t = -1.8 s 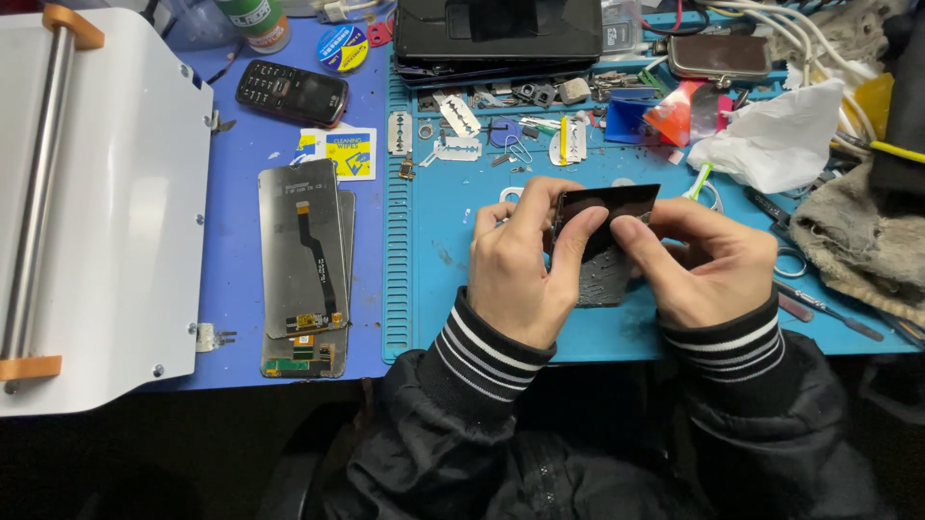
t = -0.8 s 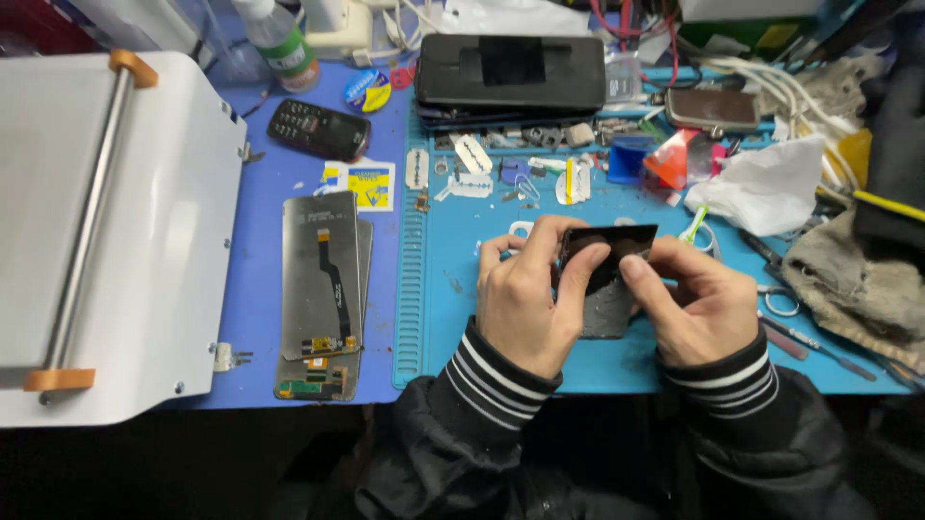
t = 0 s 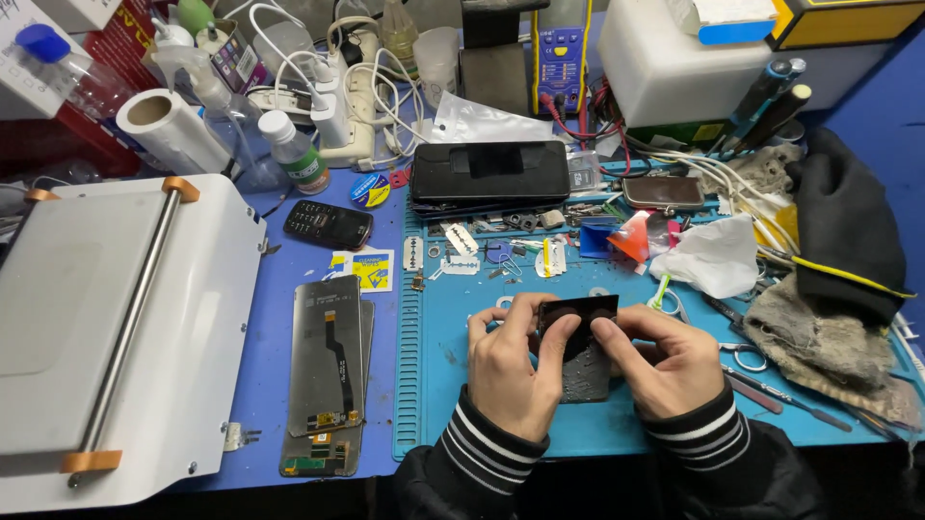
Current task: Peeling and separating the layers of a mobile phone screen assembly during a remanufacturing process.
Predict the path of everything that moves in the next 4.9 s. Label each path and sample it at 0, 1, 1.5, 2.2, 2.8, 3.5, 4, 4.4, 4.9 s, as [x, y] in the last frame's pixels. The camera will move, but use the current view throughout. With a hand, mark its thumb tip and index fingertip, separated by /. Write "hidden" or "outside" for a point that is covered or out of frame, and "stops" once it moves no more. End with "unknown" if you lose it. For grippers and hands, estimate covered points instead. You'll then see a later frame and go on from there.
left hand: [570, 318]/[562, 312] [557, 324]/[548, 318] stops
right hand: [598, 327]/[597, 332] [601, 332]/[599, 340] [601, 334]/[606, 349] [601, 326]/[604, 332] stops

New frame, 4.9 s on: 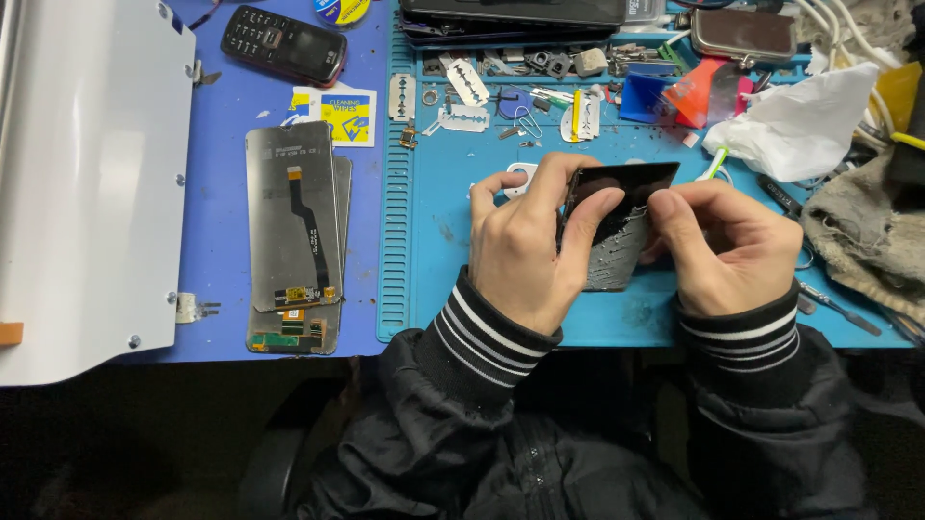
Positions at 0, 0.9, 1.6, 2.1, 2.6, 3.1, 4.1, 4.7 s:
left hand: [608, 192]/[595, 182] [608, 194]/[592, 181] [604, 194]/[590, 181] [603, 193]/[589, 179] [605, 194]/[591, 179] [601, 193]/[589, 181] [600, 196]/[589, 184] [612, 210]/[593, 175]
right hand: [668, 194]/[657, 203] [658, 211]/[653, 208] [650, 214]/[653, 213] [649, 207]/[651, 207] [639, 211]/[647, 218] [633, 215]/[638, 211] [629, 219]/[636, 208] [635, 209]/[646, 208]

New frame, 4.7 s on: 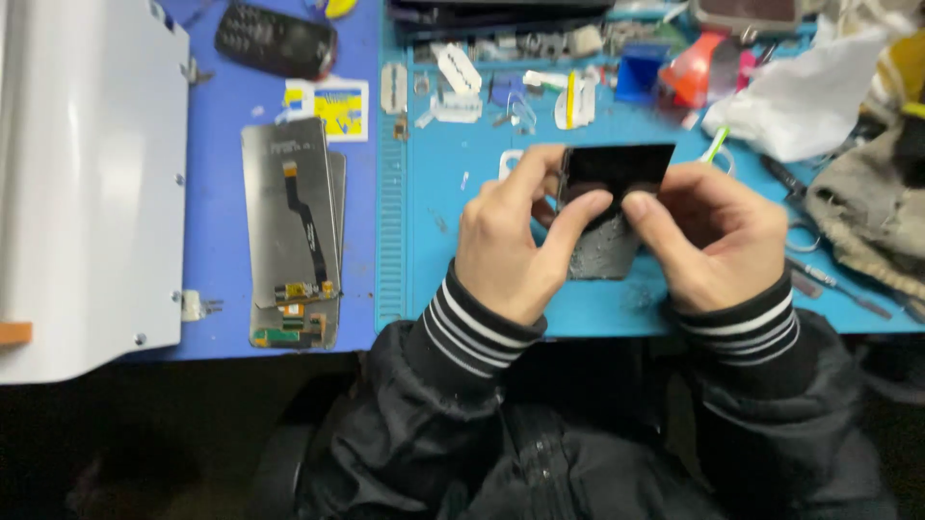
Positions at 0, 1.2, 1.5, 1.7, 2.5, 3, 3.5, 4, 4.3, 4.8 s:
black phone screen panel: [611, 209] [630, 204] [626, 205] [621, 201] [602, 205] [602, 203] [606, 205] stops
left hand: [603, 200]/[582, 165] [610, 249]/[591, 193] [610, 248]/[583, 160] [616, 242]/[603, 159] [606, 177]/[589, 172] stops
right hand: [632, 198]/[643, 197] [666, 200]/[662, 176] [664, 188]/[660, 170] [658, 189]/[655, 168] [675, 175]/[638, 184] [626, 200]/[632, 184] [625, 203]/[635, 187] [623, 212]/[642, 196] [622, 204]/[633, 194] [627, 204]/[637, 196]

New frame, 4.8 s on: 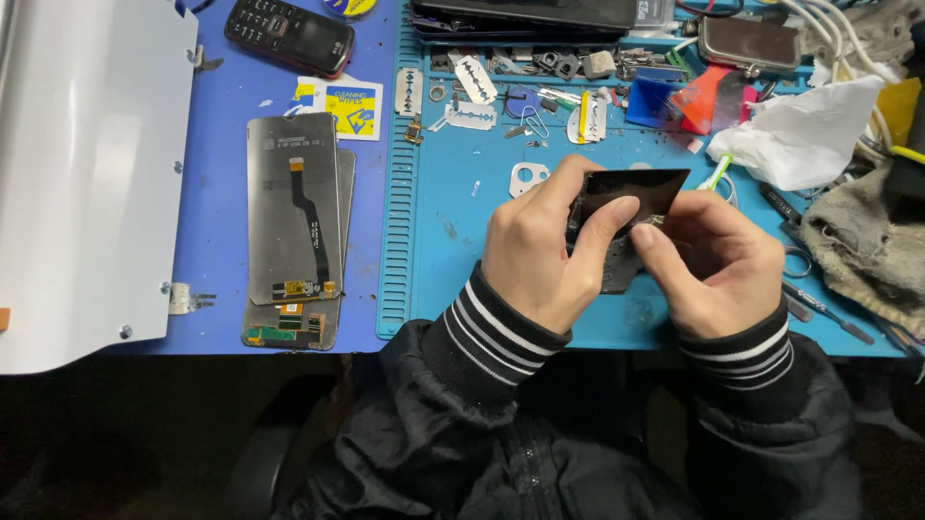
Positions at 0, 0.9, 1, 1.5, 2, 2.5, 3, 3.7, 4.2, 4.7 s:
right hand: [639, 227]/[650, 219] [633, 231]/[648, 217] [635, 227]/[653, 222] [638, 218]/[658, 228] [641, 215]/[661, 234] [645, 214]/[658, 225] [649, 217]/[662, 228] [660, 218]/[658, 211] [665, 216]/[657, 219] [665, 219]/[660, 220]

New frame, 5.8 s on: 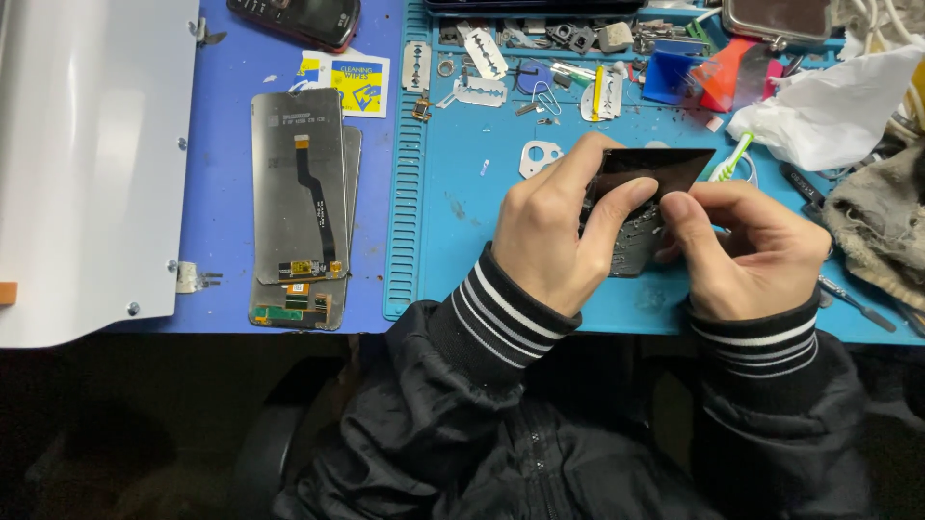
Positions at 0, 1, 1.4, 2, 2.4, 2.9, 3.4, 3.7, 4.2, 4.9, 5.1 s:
right hand: [672, 195]/[677, 208] [673, 193]/[672, 209] [689, 197]/[677, 186] [682, 198]/[684, 205] [685, 192]/[683, 205] [674, 191]/[679, 207] [660, 198]/[666, 221] [651, 219]/[657, 211] [649, 224]/[663, 217] [658, 204]/[667, 227] [649, 219]/[659, 218]

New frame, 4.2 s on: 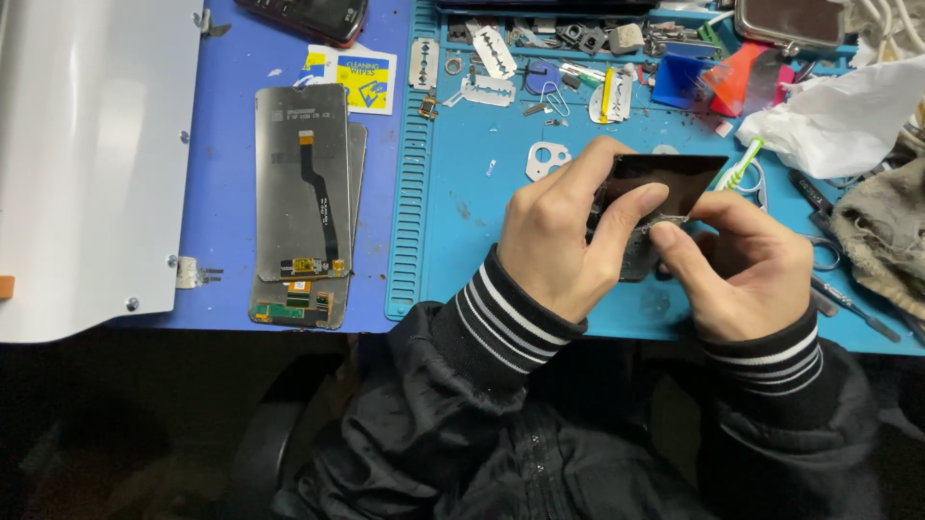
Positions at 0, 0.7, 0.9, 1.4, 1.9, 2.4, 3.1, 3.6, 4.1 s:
right hand: [656, 227]/[670, 220] [666, 207]/[675, 230] [656, 222]/[667, 221] [649, 229]/[663, 216] [654, 231]/[664, 214] [657, 228]/[672, 227] [657, 219]/[673, 228] [661, 220]/[678, 237] [658, 218]/[676, 236]

